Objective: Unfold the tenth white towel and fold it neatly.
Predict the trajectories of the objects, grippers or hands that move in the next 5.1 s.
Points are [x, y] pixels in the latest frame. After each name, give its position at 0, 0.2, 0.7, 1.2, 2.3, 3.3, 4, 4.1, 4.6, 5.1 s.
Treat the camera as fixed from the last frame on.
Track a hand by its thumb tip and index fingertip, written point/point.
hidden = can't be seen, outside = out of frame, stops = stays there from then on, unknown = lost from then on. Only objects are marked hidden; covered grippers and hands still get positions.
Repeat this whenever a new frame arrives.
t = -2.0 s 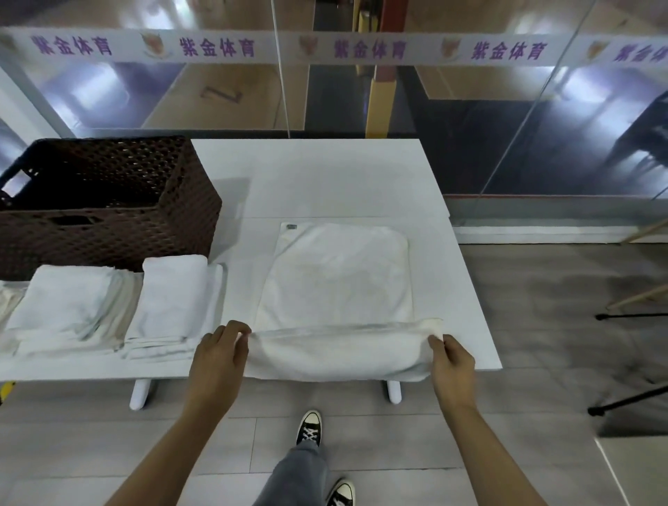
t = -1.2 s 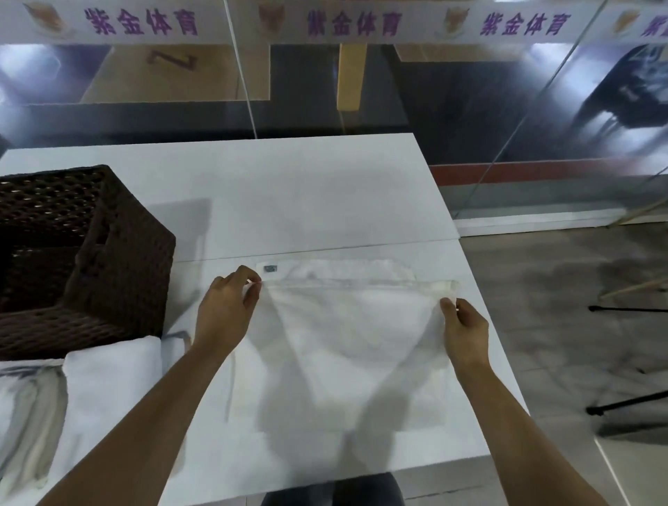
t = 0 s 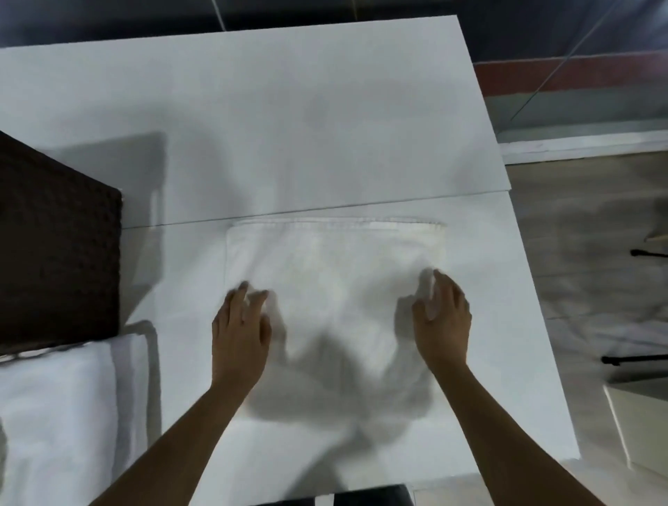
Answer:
cream-white towel: [336, 318] [334, 325] [334, 339] [343, 404] [336, 371] [320, 392] [365, 373] [365, 375] [358, 397] [281, 478]
left hand: [260, 322]/[261, 295] [248, 383]/[249, 343] [235, 408]/[217, 381] [240, 493]/[231, 483] [213, 351]/[218, 352] [223, 398]/[216, 403] [426, 415]/[414, 390] [425, 426]/[412, 401] [326, 424]/[319, 420] outside
right hand: [419, 302]/[437, 274] [422, 363]/[438, 332] [434, 405]/[457, 400] [462, 475]/[460, 481] [443, 325]/[445, 316] [386, 400]/[387, 376] [440, 399]/[417, 395] [441, 390]/[424, 398] [391, 404]/[401, 411] [329, 471]/[334, 455]

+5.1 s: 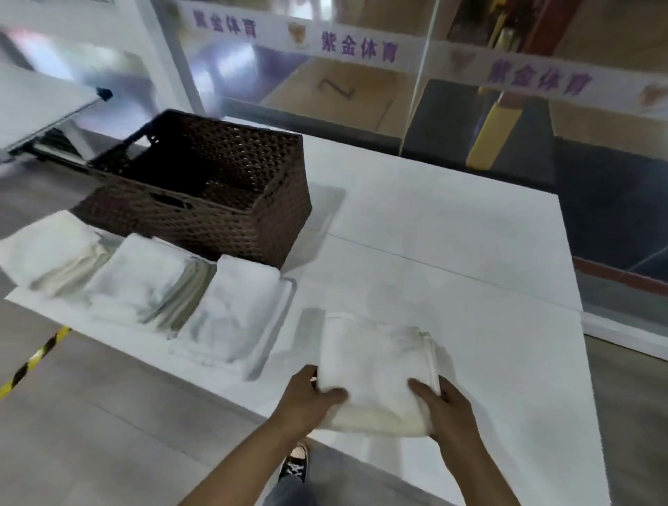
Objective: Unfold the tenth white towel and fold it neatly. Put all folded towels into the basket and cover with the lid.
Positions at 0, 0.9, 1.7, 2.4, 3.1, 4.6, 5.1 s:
cream-white towel: [377, 373] [218, 297] [237, 304] [243, 310] [258, 320] [200, 66] [137, 99]
stack of folded white towels: [235, 313] [235, 313] [235, 313] [227, 371] [238, 379] [184, 153] [127, 161]
left hand: [349, 395]/[335, 381] [189, 336]/[190, 338] [207, 309]/[214, 292] [222, 302]/[202, 311] [239, 311]/[223, 326] [142, 58]/outside [113, 101]/[127, 78]
right hand: [407, 387]/[412, 383] [247, 270]/[260, 250] [255, 299]/[276, 303] [260, 297]/[269, 311] [274, 305]/[282, 326] [248, 64]/[273, 60] [150, 88]/[168, 75]

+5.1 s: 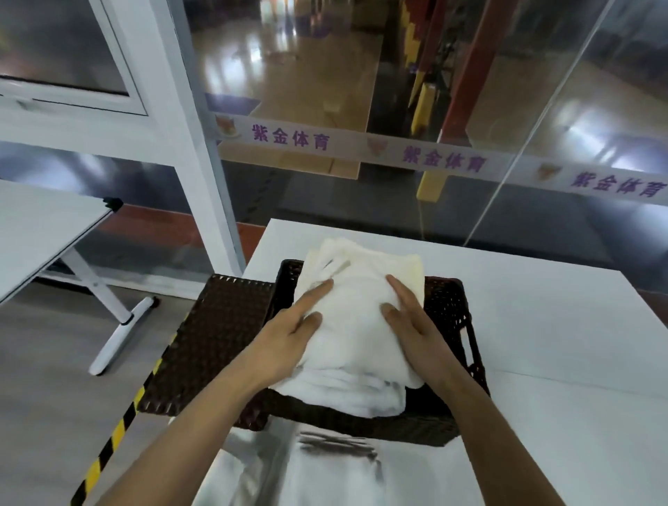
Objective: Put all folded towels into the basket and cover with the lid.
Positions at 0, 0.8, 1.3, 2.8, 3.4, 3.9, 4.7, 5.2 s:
cream-white towel: [357, 311] [331, 331] [330, 336] [331, 339] [338, 350] [335, 346] [326, 342] [320, 342]
stack of folded white towels: [344, 391] [328, 389] [324, 389] [325, 394] [321, 401] [322, 399] [323, 399] [337, 396]
left hand: [317, 313]/[332, 280] [320, 347]/[318, 315] [307, 340]/[316, 305] [311, 335]/[306, 307] [313, 349]/[313, 317] [317, 347]/[294, 329] [318, 363]/[328, 331] [330, 347]/[331, 318]
right hand: [387, 302]/[388, 273] [333, 345]/[343, 311] [325, 348]/[339, 316] [366, 313]/[340, 333] [371, 319]/[363, 335] [349, 328]/[369, 333] [343, 337]/[360, 321] [356, 330]/[362, 302]

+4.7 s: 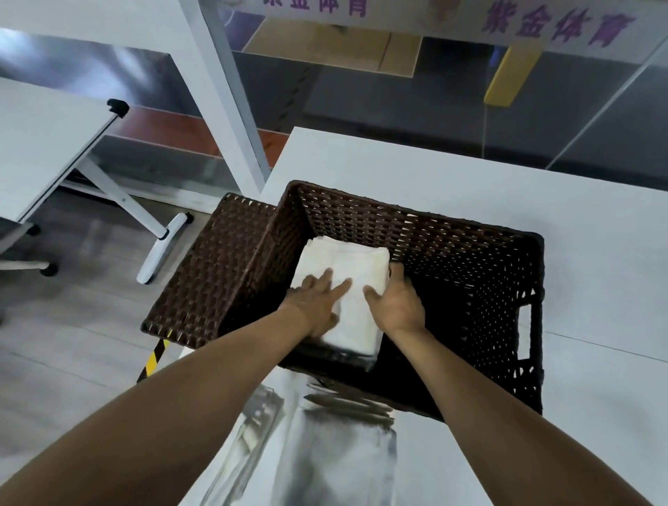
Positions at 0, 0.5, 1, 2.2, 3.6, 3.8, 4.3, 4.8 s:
stack of folded white towels: [336, 355] [346, 372] hidden hidden hidden hidden hidden hidden
stack of folded white and greyish towels: [339, 454] [339, 454] [339, 454] [342, 468] [443, 285] [443, 295] [434, 309] [429, 317]
left hand: [332, 316]/[348, 278] [340, 312]/[346, 273] [283, 483]/[296, 433] outside/[302, 480] [415, 300]/[388, 228] [420, 303]/[413, 243] [427, 316]/[424, 265] [427, 312]/[401, 276]
right hand: [366, 287]/[390, 268] [379, 291]/[392, 253] [375, 469]/[399, 421] outside/[369, 486] [496, 286]/[543, 252] [483, 296]/[533, 254] [455, 306]/[497, 271] [440, 301]/[459, 261]

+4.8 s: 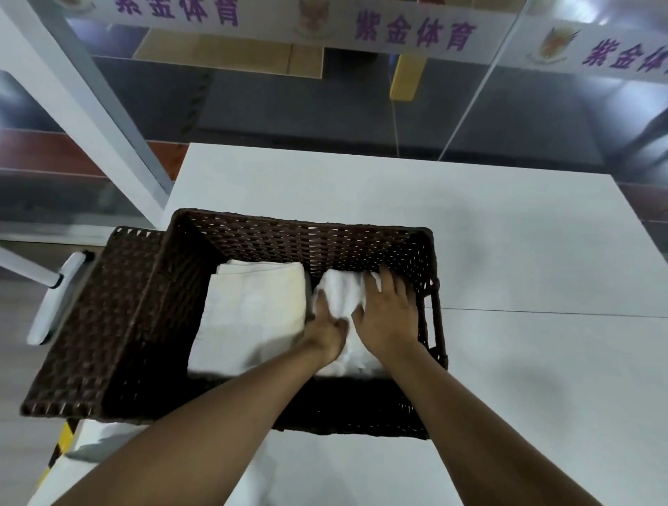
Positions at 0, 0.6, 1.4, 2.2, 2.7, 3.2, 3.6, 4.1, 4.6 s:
stack of folded white and greyish towels: [353, 321] [357, 323] [360, 333] stops
stack of folded off-white and white towels: [81, 492] [81, 492] [81, 492] [81, 492] [81, 492] outside outside outside outside
left hand: [348, 318]/[320, 287] [318, 308]/[331, 270] [302, 335]/[306, 289] [213, 422]/[226, 376] outside outside outside outside outside
right hand: [357, 306]/[368, 264] [343, 335]/[352, 275] [330, 352]/[323, 290] [288, 370]/[290, 331] outside outside outside/[198, 496] outside outside

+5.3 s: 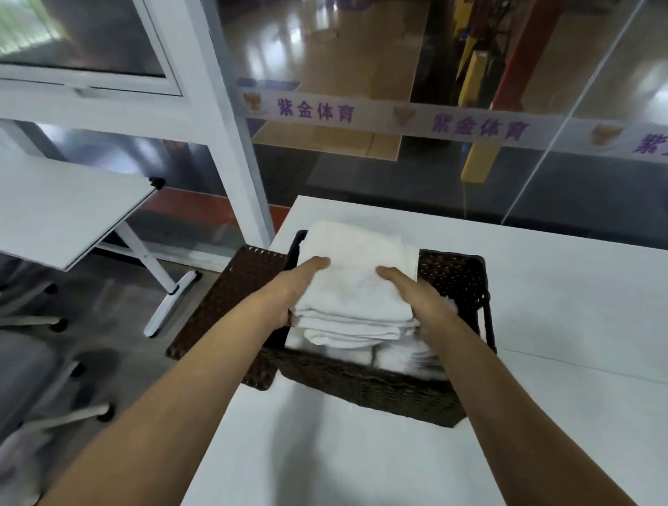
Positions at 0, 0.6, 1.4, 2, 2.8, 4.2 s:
stack of folded off-white and white towels: [355, 284] [340, 296] [335, 292] stops
folded off-white towel: hidden [340, 288] [361, 273] [425, 302] [424, 310] [424, 311]
left hand: [336, 254]/[324, 278] [323, 287]/[300, 283] [356, 262]/[346, 253] [409, 303]/[391, 279] [338, 299]/[337, 275] [305, 321]/[310, 312]
right hand: [378, 262]/[396, 278] [353, 283]/[380, 297] [383, 282]/[388, 299] [447, 307]/[459, 279] [387, 301]/[389, 309] [351, 301]/[377, 295]

